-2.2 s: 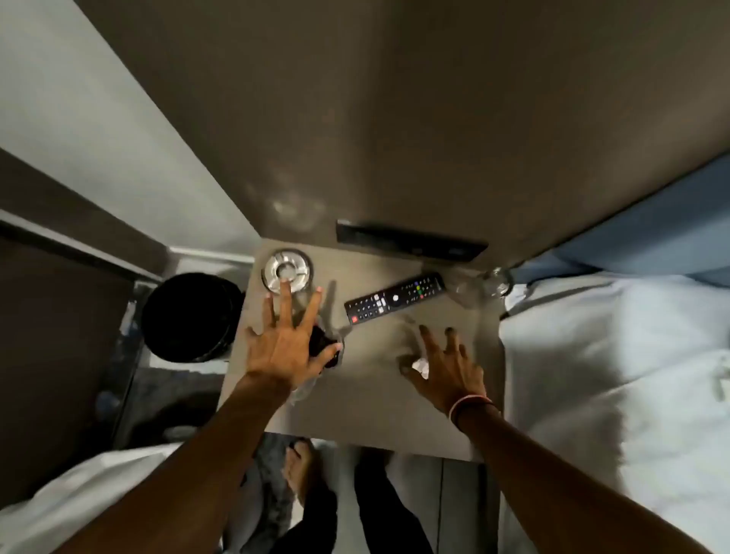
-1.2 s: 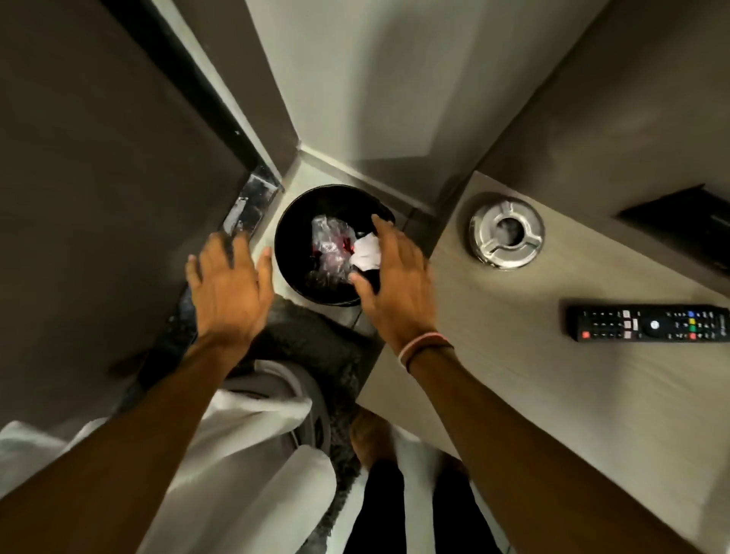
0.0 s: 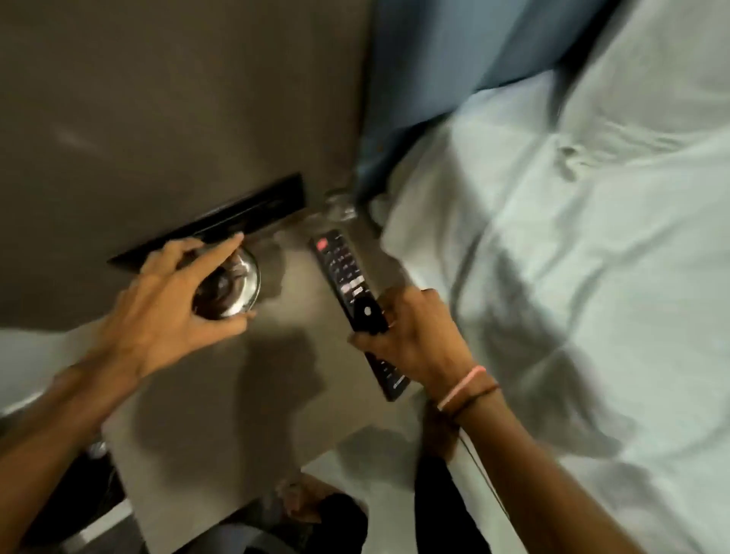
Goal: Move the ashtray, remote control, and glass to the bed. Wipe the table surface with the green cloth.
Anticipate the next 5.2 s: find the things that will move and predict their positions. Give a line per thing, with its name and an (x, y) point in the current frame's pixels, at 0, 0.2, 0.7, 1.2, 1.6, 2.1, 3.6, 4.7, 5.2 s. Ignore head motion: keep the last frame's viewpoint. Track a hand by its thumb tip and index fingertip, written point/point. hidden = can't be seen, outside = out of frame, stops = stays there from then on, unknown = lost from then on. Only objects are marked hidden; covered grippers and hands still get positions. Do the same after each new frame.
round metal ashtray: (225, 281) (466, 215) (699, 294) (696, 297) (693, 298) stops
black remote control: (362, 313) (666, 278) outside outside outside outside stops
clear drinking glass: (332, 212) (332, 212) (332, 212) (332, 212) (347, 212) (681, 185) hidden hidden hidden
folded green cloth: hidden hidden hidden hidden hidden hidden outside (397, 375) (336, 287)
left hand: (256, 330)/(239, 238) (517, 266)/(530, 172) outside (301, 314)/(261, 265) (248, 322)/(214, 288) (566, 215)/(548, 151) outside (365, 411)/(347, 377) (303, 320)/(308, 287)
right hand: (349, 337)/(375, 321) (650, 271)/(663, 317) outside (356, 227)/(375, 151) (333, 220)/(346, 186) outside/(728, 163) outside (433, 368)/(432, 331) (360, 302)/(351, 272)

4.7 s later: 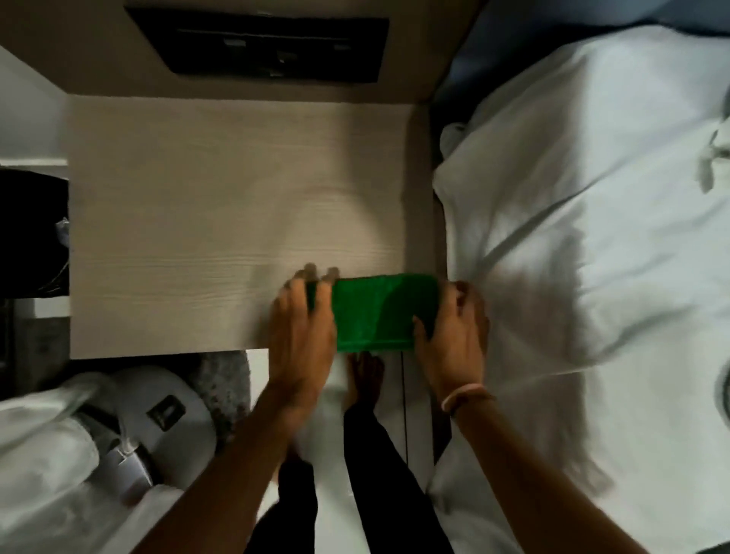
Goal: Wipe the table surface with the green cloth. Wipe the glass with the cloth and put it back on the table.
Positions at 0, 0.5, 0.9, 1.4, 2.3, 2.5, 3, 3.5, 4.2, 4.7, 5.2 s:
clear drinking glass: hidden hidden hidden hidden hidden hidden hidden hidden outside (578, 153) (215, 224)
folded green cloth: (374, 312) (351, 186) (327, 135) (273, 325) (170, 234) (154, 326) (66, 157) (93, 208) (106, 205) (118, 202) (81, 217)
left hand: (326, 329)/(323, 287) (307, 208)/(328, 178) (286, 162)/(310, 119) (234, 356)/(241, 318) (135, 265)/(139, 224) (107, 366)/(117, 327) (95, 211)/(71, 200) (134, 261)/(101, 256) outside (314, 174)/(328, 132) (120, 281)/(119, 190)
right hand: (415, 324)/(433, 288) (374, 222)/(381, 187) (357, 162)/(364, 131) (288, 362)/(304, 323) (193, 273)/(211, 235) (165, 367)/(191, 324) (95, 160)/(72, 128) (152, 229)/(137, 178) outside (541, 155)/(603, 128) (220, 191)/(211, 191)

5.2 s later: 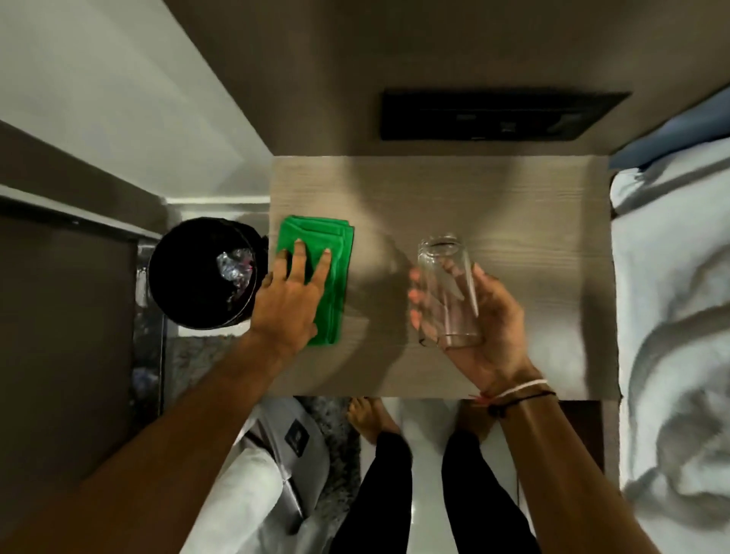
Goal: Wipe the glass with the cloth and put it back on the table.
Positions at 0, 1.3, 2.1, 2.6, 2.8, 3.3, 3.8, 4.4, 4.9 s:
clear drinking glass: (447, 291) (496, 281) (519, 290) (534, 295) (538, 239) (572, 246) (634, 176) (616, 164) (616, 164)
folded green cloth: (315, 278) (601, 189) (626, 250) (635, 231) (670, 291) (679, 290) (539, 251) (570, 254) outside
left hand: (313, 328)/(321, 246) (492, 224)/(548, 179) (532, 283)/(605, 243) (533, 260)/(597, 205) (504, 292)/(611, 274) (542, 297)/(614, 284) (452, 277)/(497, 237) (467, 291)/(523, 238) (720, 313)/outside
right hand: (468, 265)/(433, 257) (551, 220)/(494, 216) (585, 261)/(537, 253) (577, 237)/(522, 228) (570, 248)/(509, 239) (591, 247)/(532, 258) (611, 167)/(674, 159) (606, 166)/(693, 142) outside

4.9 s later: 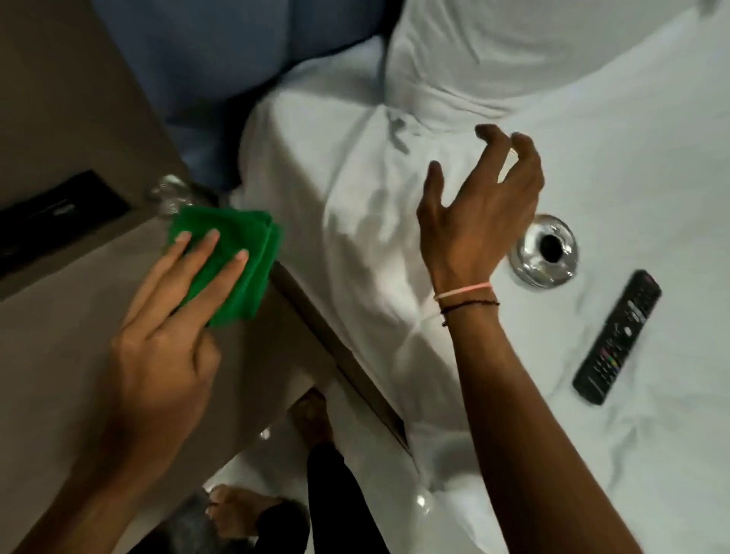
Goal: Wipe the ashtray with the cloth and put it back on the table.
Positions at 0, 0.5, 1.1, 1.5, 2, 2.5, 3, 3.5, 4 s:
round metal ashtray: (544, 251) (525, 203) (102, 271) outside outside outside outside outside outside
folded green cloth: (226, 262) (409, 213) (48, 367) outside outside outside outside outside (560, 191)
left hand: (183, 330)/(221, 246) (351, 254)/(406, 191) outside/(62, 357) outside outside outside outside outside (493, 210)/(575, 178)
right hand: (444, 165)/(487, 133) (517, 192)/(539, 169) (119, 245)/(97, 253) outside outside outside outside (50, 263)/(53, 236) (594, 255)/(639, 237)

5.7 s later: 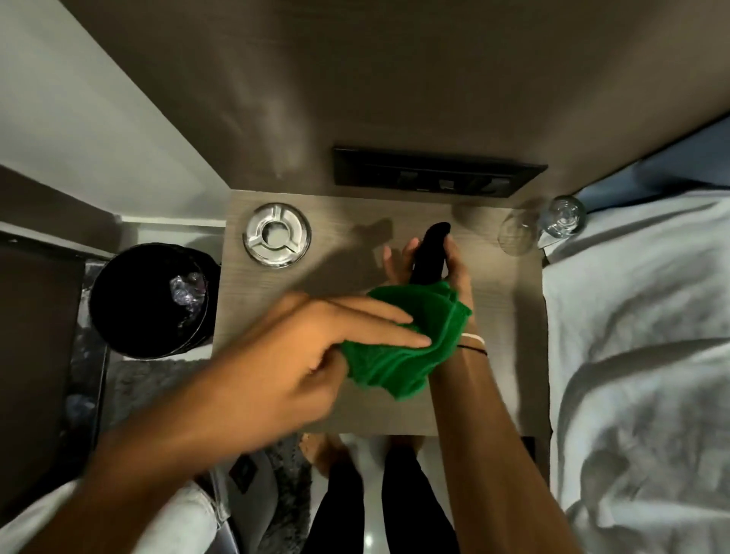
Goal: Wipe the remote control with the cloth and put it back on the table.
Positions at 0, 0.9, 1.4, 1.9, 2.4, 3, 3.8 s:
black remote control: (427, 268) (430, 271) (417, 251) (408, 224) (393, 230) stops
folded green cloth: (405, 336) (431, 320) (334, 338) (304, 335) (273, 345) (232, 381) outside
left hand: (327, 360)/(436, 339) (367, 365)/(443, 348) (268, 363)/(356, 319) (262, 358)/(311, 304) (196, 326)/(251, 311) (218, 435)/(225, 386) outside
right hand: (439, 236)/(423, 240) (466, 250)/(410, 261) (448, 265)/(455, 267) (455, 247)/(450, 249) (287, 327)/(274, 289) (214, 349)/(215, 307) outside

